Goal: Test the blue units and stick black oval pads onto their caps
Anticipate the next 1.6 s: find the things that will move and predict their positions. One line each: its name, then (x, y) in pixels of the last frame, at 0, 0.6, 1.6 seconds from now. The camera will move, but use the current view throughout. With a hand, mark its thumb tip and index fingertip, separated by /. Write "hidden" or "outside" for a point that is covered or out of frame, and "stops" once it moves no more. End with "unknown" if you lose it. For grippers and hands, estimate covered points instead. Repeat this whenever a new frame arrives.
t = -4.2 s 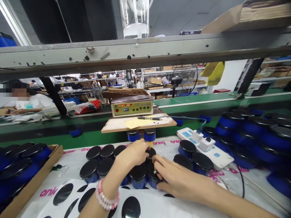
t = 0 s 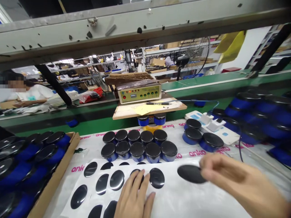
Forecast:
left hand: (151, 188)/(150, 173) (172, 159)/(163, 145) (172, 156)/(164, 144)

